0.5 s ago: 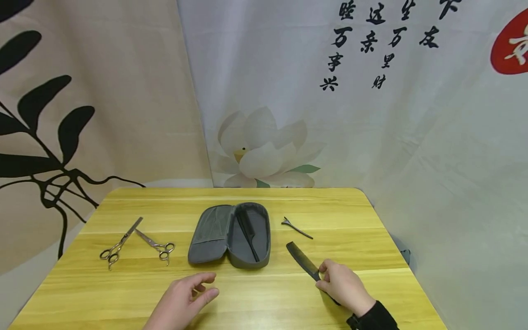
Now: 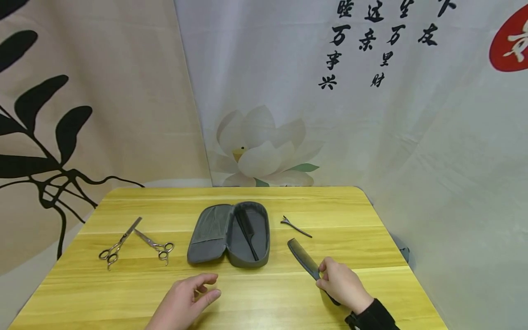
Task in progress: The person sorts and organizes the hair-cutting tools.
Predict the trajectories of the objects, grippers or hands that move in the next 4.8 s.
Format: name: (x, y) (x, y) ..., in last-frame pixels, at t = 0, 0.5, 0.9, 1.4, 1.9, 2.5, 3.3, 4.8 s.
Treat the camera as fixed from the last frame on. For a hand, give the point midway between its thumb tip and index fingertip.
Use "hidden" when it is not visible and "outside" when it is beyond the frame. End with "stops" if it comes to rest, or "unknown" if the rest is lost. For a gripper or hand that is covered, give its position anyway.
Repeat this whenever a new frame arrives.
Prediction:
black wide comb with handle: (312, 269) (310, 269) (311, 267) (310, 258) (310, 257) (312, 245) (312, 244) (264, 252)
left hand: (218, 284) (217, 284) (215, 286) (216, 286) (217, 286) (217, 288) (218, 288) (239, 283)
right hand: (315, 278) (314, 281) (314, 282) (312, 273) (312, 268) (312, 260) (310, 260) (269, 274)

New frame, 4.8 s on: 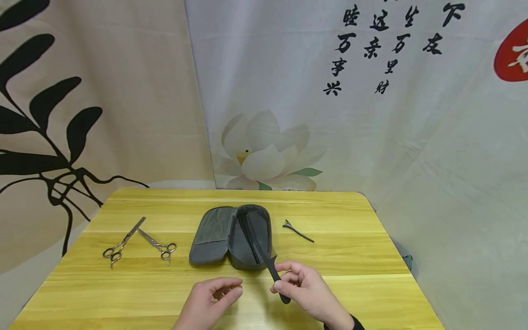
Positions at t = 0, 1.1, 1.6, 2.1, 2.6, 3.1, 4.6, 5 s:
black wide comb with handle: (266, 255) (243, 266) (244, 266) (243, 266) (239, 265) (234, 261) (225, 255) (223, 255)
right hand: (271, 277) (252, 294) (252, 295) (252, 296) (252, 296) (252, 297) (261, 289) (275, 265)

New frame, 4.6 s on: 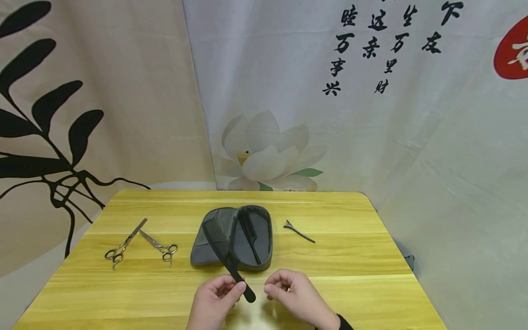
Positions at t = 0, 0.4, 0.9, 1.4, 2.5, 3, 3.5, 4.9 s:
black wide comb with handle: (225, 256) (224, 255) (222, 256) (222, 256) (225, 224) (246, 225) (248, 231) (248, 232)
left hand: (242, 283) (239, 282) (237, 282) (237, 281) (239, 249) (248, 245) (250, 252) (263, 264)
right hand: (262, 289) (276, 265) (272, 266) (267, 266) stops

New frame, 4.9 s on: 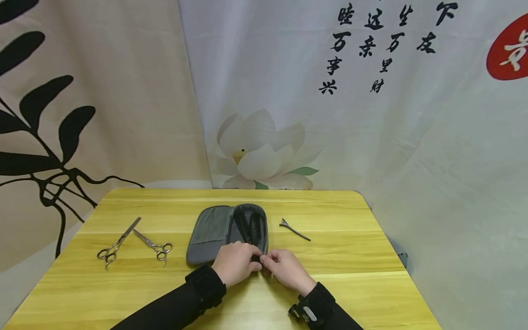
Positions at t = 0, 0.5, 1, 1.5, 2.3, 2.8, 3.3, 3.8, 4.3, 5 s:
left hand: (259, 263) (259, 260) (258, 252) (260, 255) (250, 256) (252, 262) (241, 268) (222, 279) (223, 289) (236, 275)
right hand: (260, 263) (261, 263) (261, 264) (262, 266) (262, 266) (262, 264) (288, 254) (308, 239) (299, 238) (248, 250)

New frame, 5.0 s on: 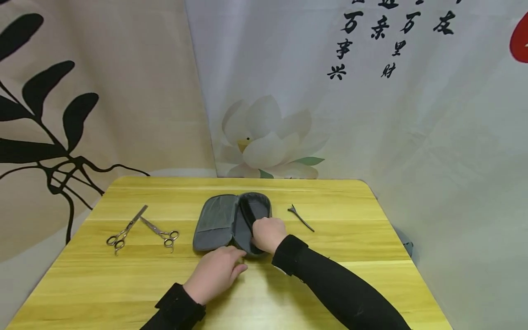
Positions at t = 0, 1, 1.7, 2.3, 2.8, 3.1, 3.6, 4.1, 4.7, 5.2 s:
black tail comb: hidden hidden hidden (247, 221) (250, 221) (251, 221) (259, 215) (260, 218) (261, 219) (261, 227)
left hand: (242, 263) (247, 257) (254, 251) (249, 250) (243, 240) (240, 237) (242, 247) (246, 248) (246, 252) (249, 258)
right hand: (254, 239) (252, 232) (256, 237) (257, 239) (256, 238) (253, 238) (252, 232) (252, 237) (249, 238) (269, 214)

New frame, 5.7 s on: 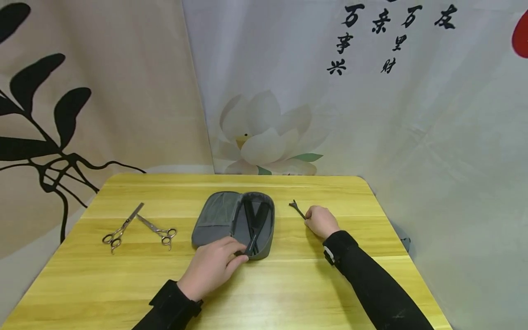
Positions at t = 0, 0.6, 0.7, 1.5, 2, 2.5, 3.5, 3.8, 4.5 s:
black hair clip: (299, 212) (296, 214) (295, 212) (294, 206) (269, 228) (252, 240) (243, 229) (238, 218) (239, 215)
left hand: (244, 254) (235, 259) (234, 259) (237, 259) (245, 252) (249, 247) (244, 239) (236, 229) (240, 234)
right hand: (302, 220) (299, 225) (298, 223) (290, 217) (267, 240) (255, 252) stops

